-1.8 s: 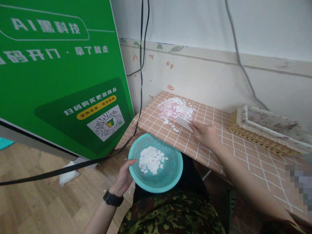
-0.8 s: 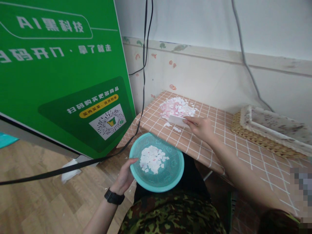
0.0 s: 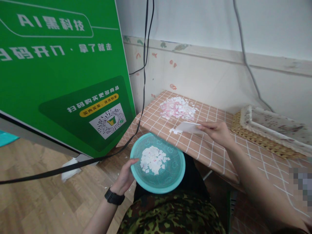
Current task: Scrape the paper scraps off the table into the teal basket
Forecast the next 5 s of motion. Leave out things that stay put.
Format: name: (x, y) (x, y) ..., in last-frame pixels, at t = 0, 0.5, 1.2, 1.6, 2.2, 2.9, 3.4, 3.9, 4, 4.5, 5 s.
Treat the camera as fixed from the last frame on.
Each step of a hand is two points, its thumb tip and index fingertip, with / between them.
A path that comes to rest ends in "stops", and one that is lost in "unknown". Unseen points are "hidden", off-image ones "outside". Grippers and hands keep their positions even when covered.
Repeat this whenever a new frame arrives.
teal plastic basket: (157, 163) (159, 165) (160, 163) (160, 163) (160, 164) (160, 165) (160, 164) (160, 165) (160, 165) (161, 164) (162, 168)
white scraper card: (190, 128) (190, 133) (185, 140) (183, 134) (180, 132) (175, 132) (183, 128) (184, 132) (185, 137) (175, 139) (179, 121)
right hand: (199, 127)/(196, 124) (200, 139)/(194, 134) (198, 149)/(190, 144) (195, 142)/(188, 137) (192, 137)/(186, 133) (186, 136)/(181, 131) (192, 130)/(188, 127) (196, 137)/(191, 134) (196, 142)/(190, 139) (187, 145)/(181, 139) (188, 128)/(184, 123)

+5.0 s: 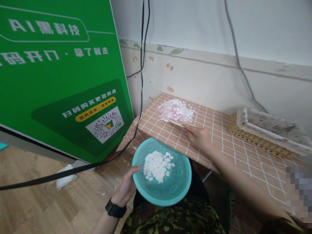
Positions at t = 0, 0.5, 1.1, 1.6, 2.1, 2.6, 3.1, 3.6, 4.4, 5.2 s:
teal plastic basket: (162, 172) (171, 177) (174, 175) (172, 173) stops
white scraper card: (177, 124) (184, 121) (174, 118) (175, 116) (185, 116) (187, 118) (179, 117) (177, 118) (190, 116) (186, 125)
left hand: (142, 167)/(146, 165) (151, 168)/(154, 169) (155, 164)/(159, 159) (151, 165)/(156, 165) (152, 162)/(156, 162) stops
right hand: (186, 130)/(182, 126) (193, 120)/(190, 117) (183, 117)/(178, 115) (182, 115)/(178, 113) (189, 113)/(185, 113) (189, 113)/(186, 114) (186, 116)/(181, 115) (185, 117)/(180, 117) (194, 113)/(191, 114) (192, 120)/(188, 120)

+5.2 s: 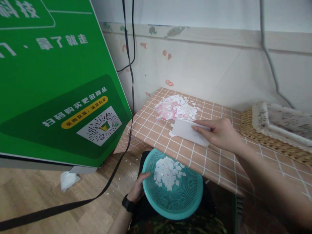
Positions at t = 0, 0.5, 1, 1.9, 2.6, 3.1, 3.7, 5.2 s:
white scraper card: (189, 132) (188, 134) (198, 144) (194, 144) (189, 131) (190, 134) (193, 130) (191, 133)
right hand: (197, 127)/(191, 125) (196, 131)/(190, 129) (210, 154)/(206, 146) (206, 160)/(198, 146) (201, 136)/(197, 129) (201, 139)/(198, 133) (202, 133)/(199, 128) (203, 137)/(200, 132)

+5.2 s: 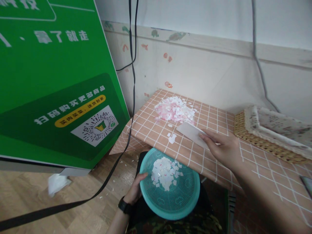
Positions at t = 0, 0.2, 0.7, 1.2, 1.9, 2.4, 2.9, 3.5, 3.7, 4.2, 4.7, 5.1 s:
teal plastic basket: (170, 184) (170, 184) (162, 186) (159, 182) stops
white scraper card: (191, 133) (190, 132) (190, 135) (181, 140) (182, 132) (182, 127) (183, 127) (182, 134) (180, 139) (178, 136) (180, 140) (178, 136)
left hand: (148, 173)/(153, 173) (148, 173)/(152, 172) (138, 171)/(141, 172) (135, 168)/(138, 168) stops
right hand: (202, 137)/(199, 132) (201, 134)/(198, 129) (199, 135)/(195, 129) (193, 146)/(188, 139) (191, 134)/(187, 129) (190, 128)/(186, 123) (192, 128)/(188, 124) (192, 134)/(187, 130) (192, 137)/(188, 134) (187, 136)/(182, 133) (189, 138)/(184, 138) (188, 135)/(183, 133)

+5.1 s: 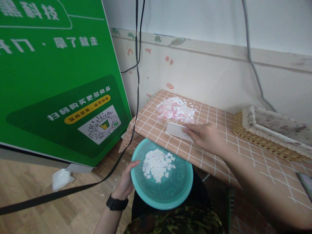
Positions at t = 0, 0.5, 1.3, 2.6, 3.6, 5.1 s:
white scraper card: (179, 131) (178, 132) (176, 131) (180, 143) (177, 147) (184, 127)
right hand: (188, 130)/(183, 129) (186, 129)/(182, 130) (182, 128)/(177, 129) (193, 159)/(186, 149) (186, 163)/(179, 156) (191, 125)/(189, 123)

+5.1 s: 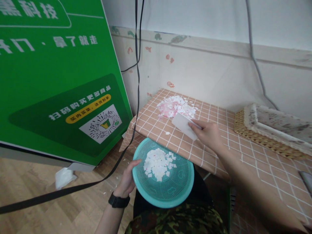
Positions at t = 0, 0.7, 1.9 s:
white scraper card: (185, 125) (176, 130) (191, 128)
right hand: (192, 124)/(189, 122) (185, 135)/(180, 131) (200, 127)/(195, 125)

